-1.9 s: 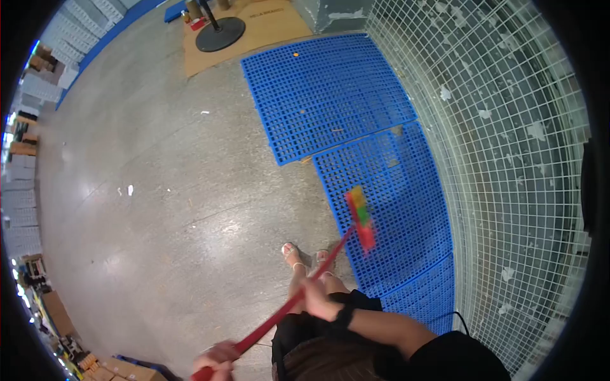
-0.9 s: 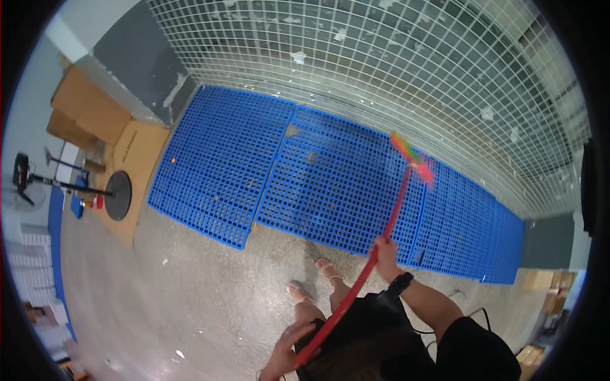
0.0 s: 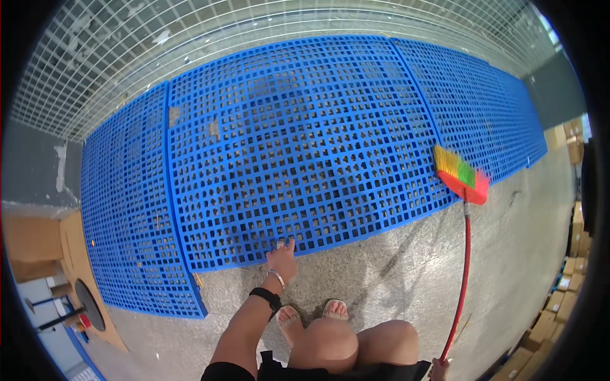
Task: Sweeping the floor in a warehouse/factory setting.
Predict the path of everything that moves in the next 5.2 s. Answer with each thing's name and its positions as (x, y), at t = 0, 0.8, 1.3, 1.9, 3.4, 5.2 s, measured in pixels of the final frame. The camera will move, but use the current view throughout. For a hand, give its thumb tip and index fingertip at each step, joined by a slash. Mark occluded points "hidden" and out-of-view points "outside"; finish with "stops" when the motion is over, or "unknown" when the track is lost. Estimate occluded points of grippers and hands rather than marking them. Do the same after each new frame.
red broom with multicolored bristles: (467, 257) (503, 310) (317, 140) (355, 380) outside (286, 350)
long blue plastic grid pallet: (300, 148) (357, 30) outside outside (348, 51) (293, 149)
left hand: (287, 260)/(290, 241) (129, 56)/outside unknown

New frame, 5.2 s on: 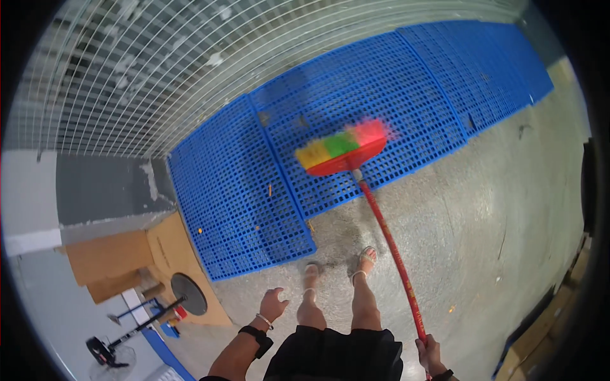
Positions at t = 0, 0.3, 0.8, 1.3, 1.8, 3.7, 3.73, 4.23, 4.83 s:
red broom with multicolored bristles: (386, 231) (332, 230) (375, 310) (376, 343) (279, 302) (314, 362) (314, 360) (350, 310) (361, 296)
left hand: (289, 302)/(284, 289) (265, 302)/(259, 292) (224, 310)/(222, 303) (230, 308)/(229, 301) (224, 307)/(225, 303) (214, 287)/(214, 283) (216, 283)/(216, 279) (259, 227)/(259, 221) (288, 255)/(291, 254)
right hand: (418, 342)/(423, 344) (385, 312)/(394, 311) outside outside (265, 354)/(270, 357) outside outside (285, 367)/(281, 367) (291, 356)/(288, 356)

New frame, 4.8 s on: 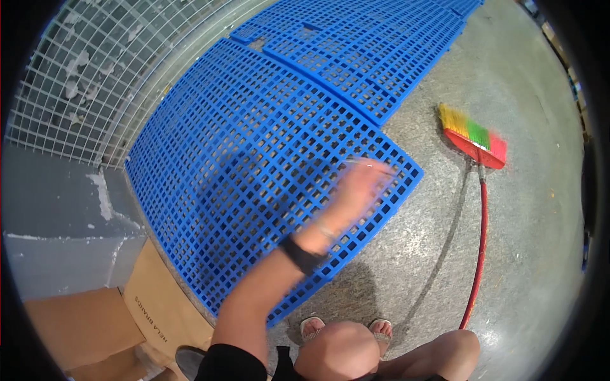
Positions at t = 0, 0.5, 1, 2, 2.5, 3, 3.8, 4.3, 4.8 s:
red broom with multicolored bristles: (483, 224) (480, 217) (489, 182) (482, 160) (506, 175) (293, 204) (505, 373) (274, 320) (213, 364)
blue plastic grid pallet: (259, 171) (259, 171) (241, 194) (240, 194) (235, 200) hidden hidden (42, 81) (46, 110)
left hand: (383, 181)/(388, 177) (314, 280)/(308, 253) (317, 264)/(309, 242) (315, 274)/(315, 258) (266, 345)/(249, 292) unknown
right hand: outside (446, 375)/(440, 380) (451, 368)/(446, 371) (460, 341)/(456, 345) (481, 336)/(478, 340) (414, 351)/(422, 347) unknown

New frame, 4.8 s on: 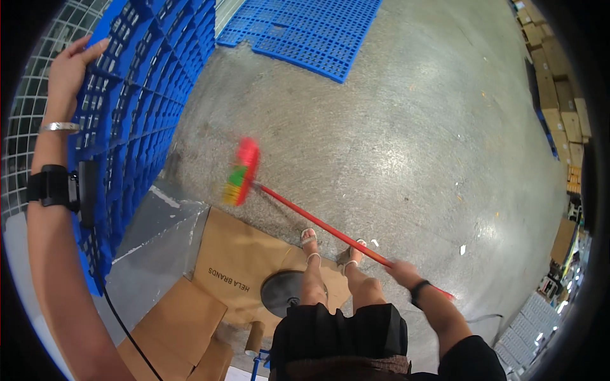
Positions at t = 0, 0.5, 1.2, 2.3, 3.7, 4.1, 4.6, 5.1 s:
red broom with multicolored bristles: (319, 223) (472, 282) (475, 236) (522, 220) (513, 259) (522, 131) (488, 30) (540, 169)
blue plastic grid pallet: (138, 124) (237, 118) (285, 107) stops
left hand: (105, 42)/(96, 38) (285, 135)/(267, 116) (328, 186)/(320, 171) (449, 115)/(443, 111) (459, 91)/(454, 89) (447, 81)/(439, 79) (442, 26)/(435, 27) (468, 32)/(463, 32)
right hand: (387, 269)/(392, 270) (487, 339)/(489, 344) (478, 327)/(475, 334) (538, 267)/(538, 276) (519, 302)/(515, 313) (540, 189)/(538, 200) (504, 59)/(506, 69) (555, 192)/(556, 202)

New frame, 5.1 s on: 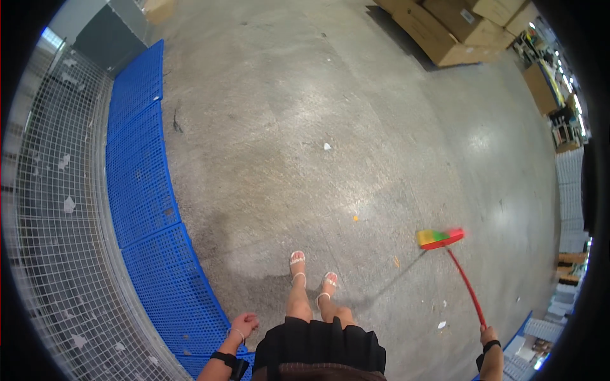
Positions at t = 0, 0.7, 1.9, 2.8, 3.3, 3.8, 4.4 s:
red broom with multicolored bristles: (467, 283) (377, 250) (388, 275) (462, 335) (417, 116) (331, 51) (483, 219)
left hand: (257, 322)/(256, 316) (246, 321)/(246, 316) (259, 295)/(259, 288) (273, 288)/(270, 284) (294, 219)/(291, 217) (313, 245)/(317, 249) (341, 156)/(339, 156)
right hand: (482, 327)/(486, 333) (396, 294)/(399, 298) (400, 323)/(400, 326) outside (465, 184)/(466, 195) (353, 76)/(355, 84) (520, 271)/(521, 279)

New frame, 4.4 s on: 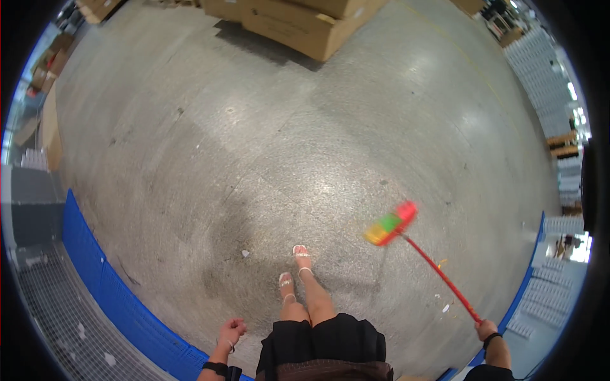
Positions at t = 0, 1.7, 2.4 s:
red broom with multicolored bristles: (434, 267) (507, 305) (499, 269)
left hand: (244, 326)/(243, 322) (422, 252)/(417, 247) (477, 221)/(472, 217)
right hand: (476, 325)/(481, 326) (509, 336)/(507, 343) (501, 300)/(498, 305)

